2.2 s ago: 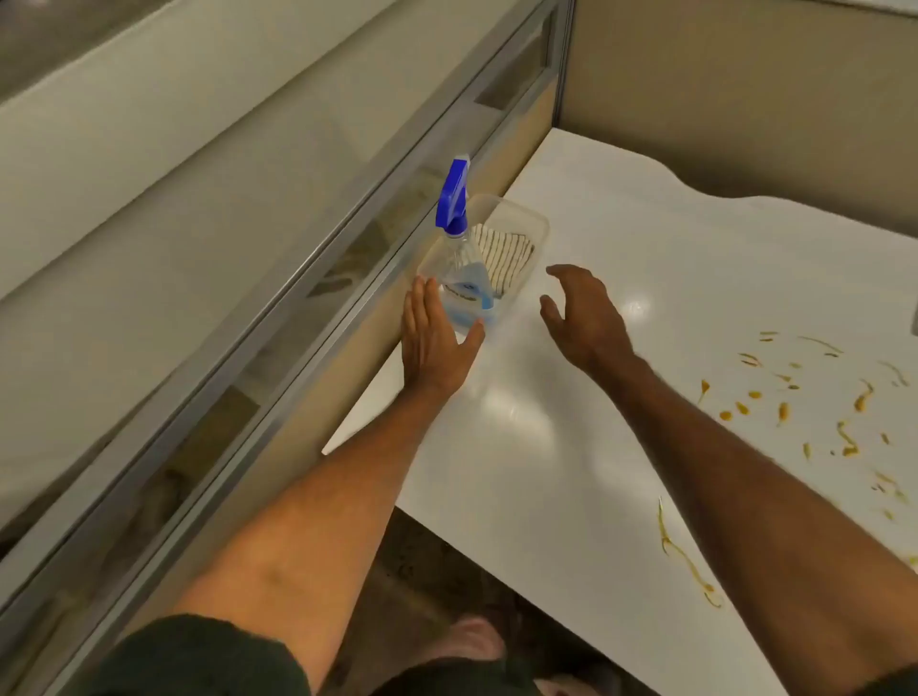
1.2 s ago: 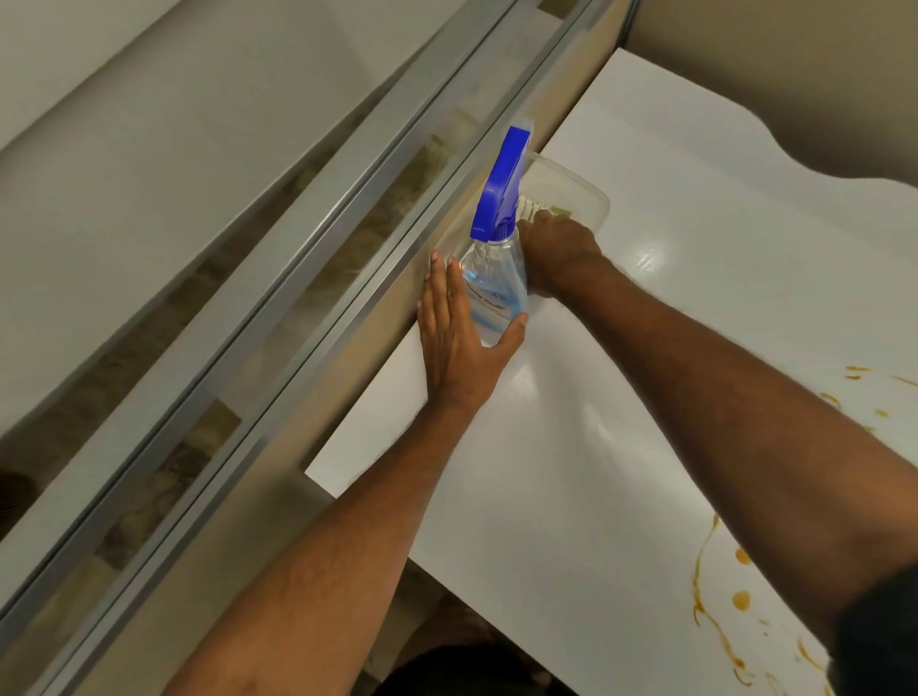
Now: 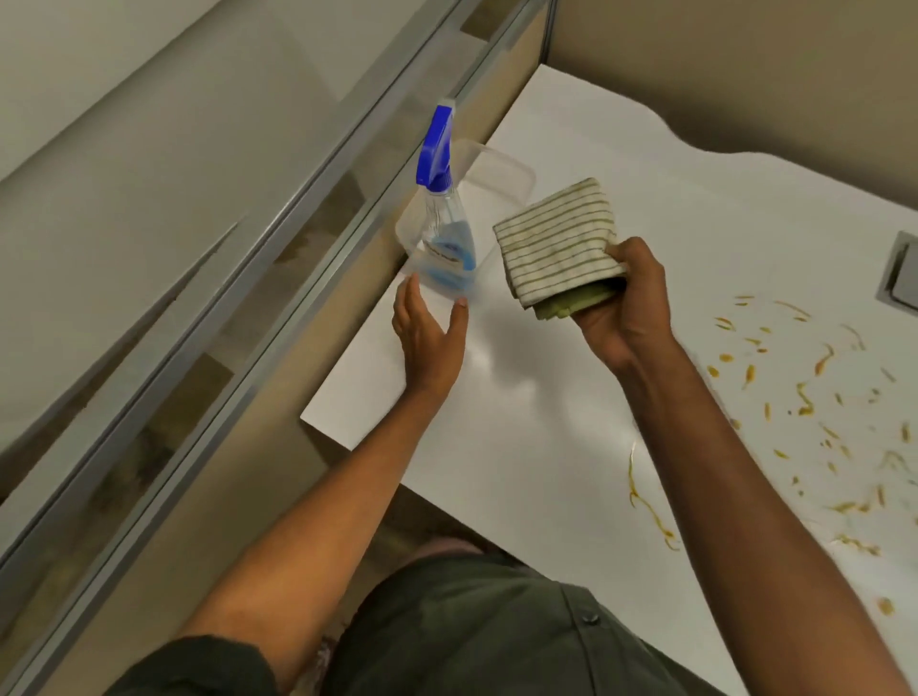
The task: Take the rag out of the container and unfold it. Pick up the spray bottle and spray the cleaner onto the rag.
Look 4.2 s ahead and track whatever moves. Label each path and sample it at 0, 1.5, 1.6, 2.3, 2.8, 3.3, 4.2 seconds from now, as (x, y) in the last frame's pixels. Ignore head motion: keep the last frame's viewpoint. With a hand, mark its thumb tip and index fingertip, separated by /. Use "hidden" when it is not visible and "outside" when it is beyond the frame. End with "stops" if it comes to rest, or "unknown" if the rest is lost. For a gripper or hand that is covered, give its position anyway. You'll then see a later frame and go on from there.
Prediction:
green and cream striped rag: (559, 250) (489, 429) (491, 416) (448, 422) (424, 443) (377, 426) (370, 406)
clear spray bottle with blue trigger: (446, 227) (446, 227) (446, 227) (446, 227) (446, 227) (446, 227) (525, 168)
left hand: (462, 303)/(421, 279) (452, 400)/(475, 397) (448, 406)/(470, 404) (423, 415)/(447, 445) (446, 418)/(497, 429) (376, 381)/(435, 382) (364, 355)/(427, 361)
right hand: (604, 255)/(568, 250) (537, 384)/(509, 389) (561, 352)/(531, 363) (481, 377)/(458, 338) (440, 375)/(449, 340) (469, 260)/(479, 241) (546, 57)/(596, 33)

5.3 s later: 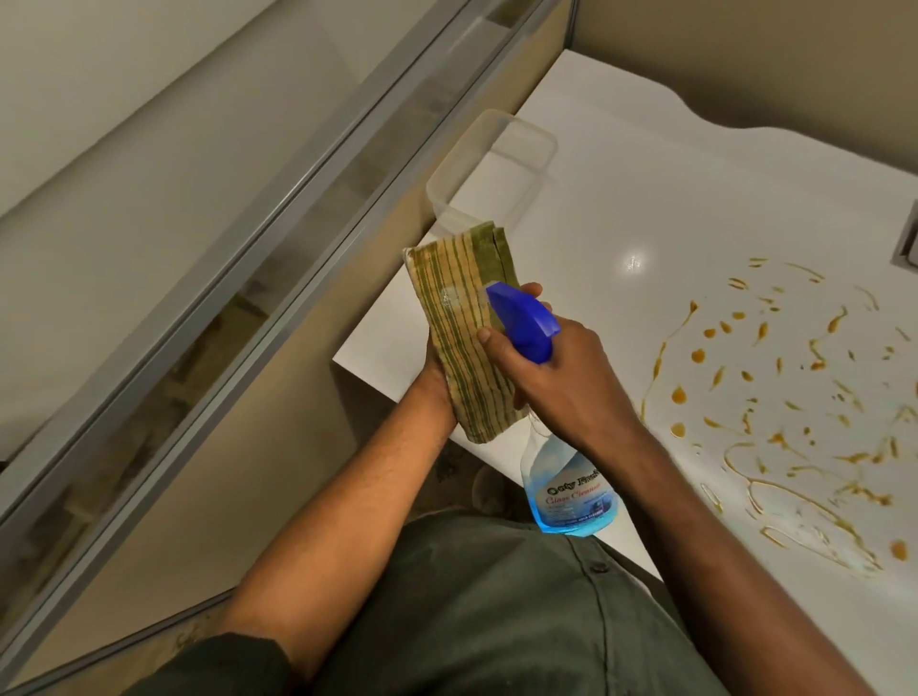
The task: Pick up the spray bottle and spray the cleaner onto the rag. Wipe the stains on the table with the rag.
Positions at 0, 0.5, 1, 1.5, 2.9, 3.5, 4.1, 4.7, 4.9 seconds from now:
green and cream striped rag: (468, 330) (453, 318) (446, 301) (445, 304) (366, 394) (419, 379) (701, 453) (884, 588) outside
clear spray bottle with blue trigger: (559, 452) (567, 462) (591, 476) (573, 447) (424, 262) stops
left hand: (485, 290)/(544, 306) (455, 274)/(512, 286) (434, 254)/(500, 263) (439, 260)/(505, 273) (340, 365)/(398, 357) (407, 340)/(480, 338) (716, 395)/(755, 421) (821, 485)/(841, 511) (800, 488)/(822, 510)
right hand: (489, 328)/(506, 344) (490, 355)/(504, 353) (530, 387)/(540, 388) (504, 364)/(517, 364) (369, 224)/(398, 192) (508, 296)/(528, 269) (758, 455)/(738, 448) outside/(910, 567) outside

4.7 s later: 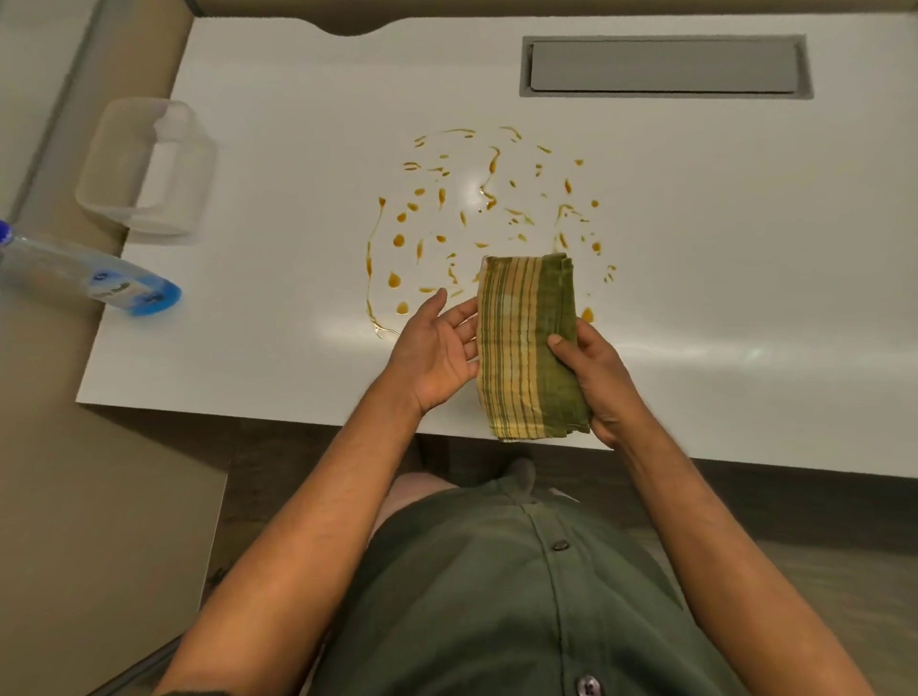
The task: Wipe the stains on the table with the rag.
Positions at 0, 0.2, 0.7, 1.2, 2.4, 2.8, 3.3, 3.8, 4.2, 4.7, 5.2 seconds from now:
green and cream striped rag: (529, 346) (574, 350) (503, 272) (415, 354) (396, 317) (397, 335) (394, 247) (410, 246) (383, 303) (391, 234) (400, 349)
left hand: (449, 292)/(489, 305) (442, 302)/(475, 311) (332, 317)/(322, 301) (332, 325)/(315, 297) (326, 315)/(310, 290) stops
right hand: (550, 337)/(543, 321) (593, 338)/(587, 319) (497, 327)/(499, 289) (396, 379)/(395, 337) (385, 326)/(370, 297) (373, 348)/(352, 324) (382, 268)/(369, 242) (391, 255)/(374, 229) (363, 310)/(349, 278) (371, 230)/(354, 210) (383, 367)/(364, 332)

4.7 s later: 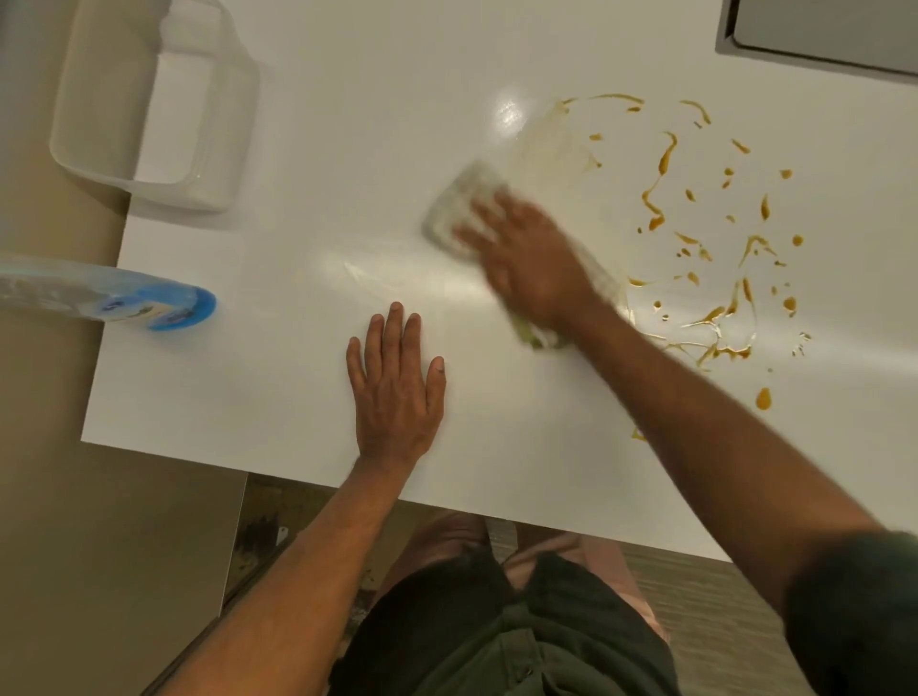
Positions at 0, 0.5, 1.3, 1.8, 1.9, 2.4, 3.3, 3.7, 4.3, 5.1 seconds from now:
green and cream striped rag: (516, 251) (524, 421) (522, 312) (695, 377) (653, 348) (777, 445) (823, 407) (569, 431) (675, 381) (763, 412)
right hand: (491, 243)/(465, 207) (498, 440)/(477, 393) (507, 313)/(492, 268) (671, 371)/(672, 318) (642, 347)/(644, 296) (759, 430)/(771, 381) (814, 396)/(849, 358) (553, 437)/(531, 393) (676, 371)/(702, 320) (756, 404)/(786, 364)

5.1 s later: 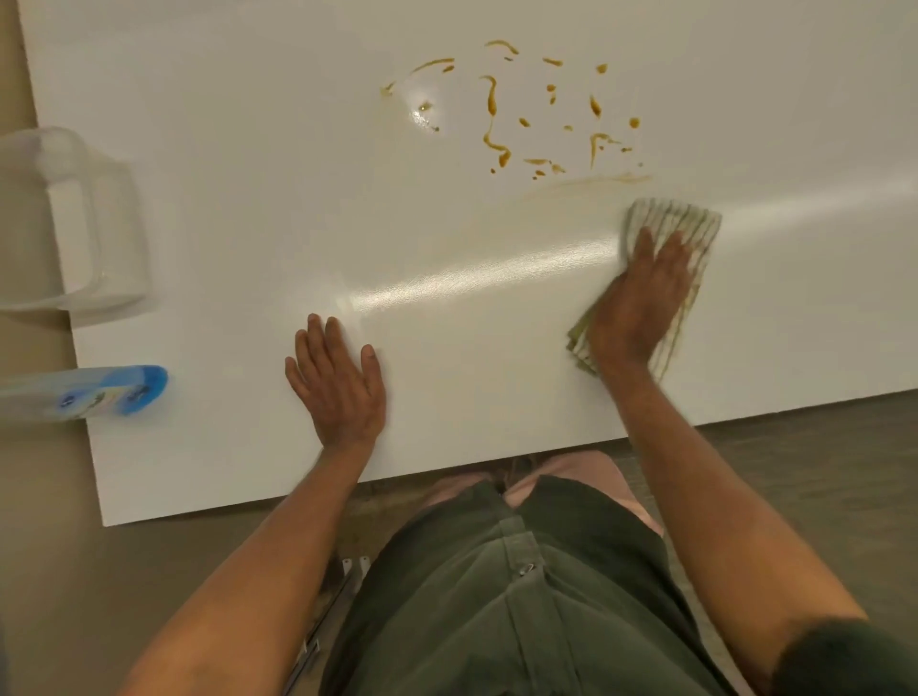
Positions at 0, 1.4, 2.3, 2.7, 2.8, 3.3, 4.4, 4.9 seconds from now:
green and cream striped rag: (653, 284) (549, 292) (543, 296) (648, 184) (632, 140) (538, 265) (588, 313) (410, 326)
left hand: (357, 350)/(322, 328) (410, 320)/(365, 305) (577, 282)/(565, 236) (679, 179)/(681, 128) (666, 137)/(664, 87) (577, 256)/(556, 210) (622, 306)/(607, 257) (426, 304)/(389, 280)
right hand: (642, 280)/(656, 234) (530, 301)/(525, 255) (745, 223)/(765, 183) (742, 224)/(766, 181) (743, 225)/(765, 182) (733, 226)/(764, 179) stops

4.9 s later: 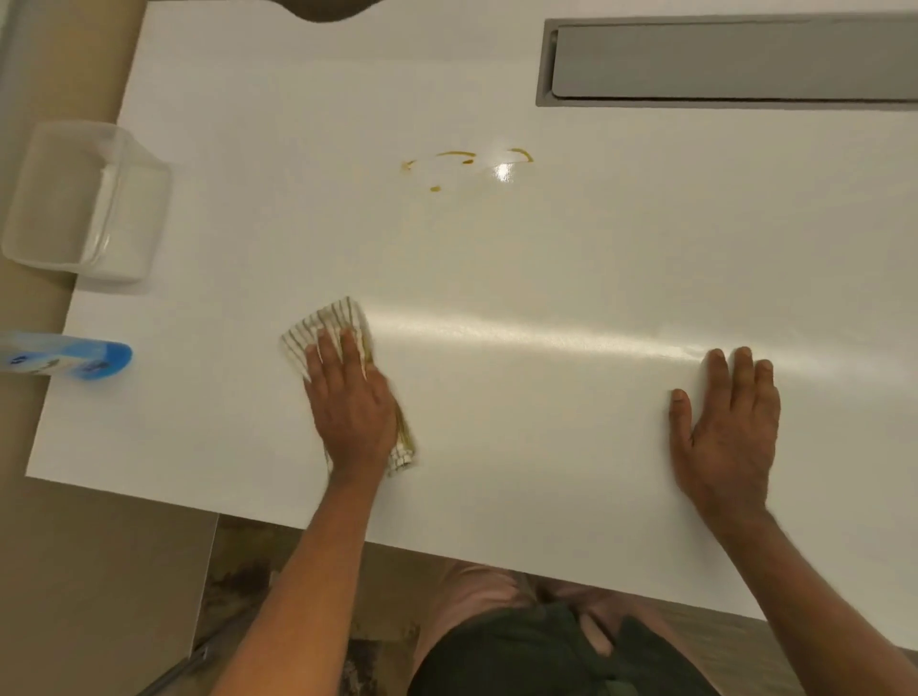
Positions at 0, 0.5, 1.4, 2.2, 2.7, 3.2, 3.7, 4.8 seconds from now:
green and cream striped rag: (349, 385) (389, 201) (426, 195) (380, 263) (613, 365) (425, 219) (735, 254) (540, 399)
left hand: (371, 369)/(345, 336) (414, 183)/(386, 154) (464, 182)/(445, 147) (414, 242)/(398, 209) (639, 381)/(667, 334) (461, 202)/(446, 167) (766, 278)/(790, 230) (579, 393)/(574, 340)
right hand: (692, 395)/(733, 359) (685, 395)/(729, 357) (686, 394)/(732, 356) (687, 392)/(731, 355) (710, 399)/(735, 356) (703, 396)/(734, 356) (707, 400)/(733, 357) (710, 398)/(737, 357)

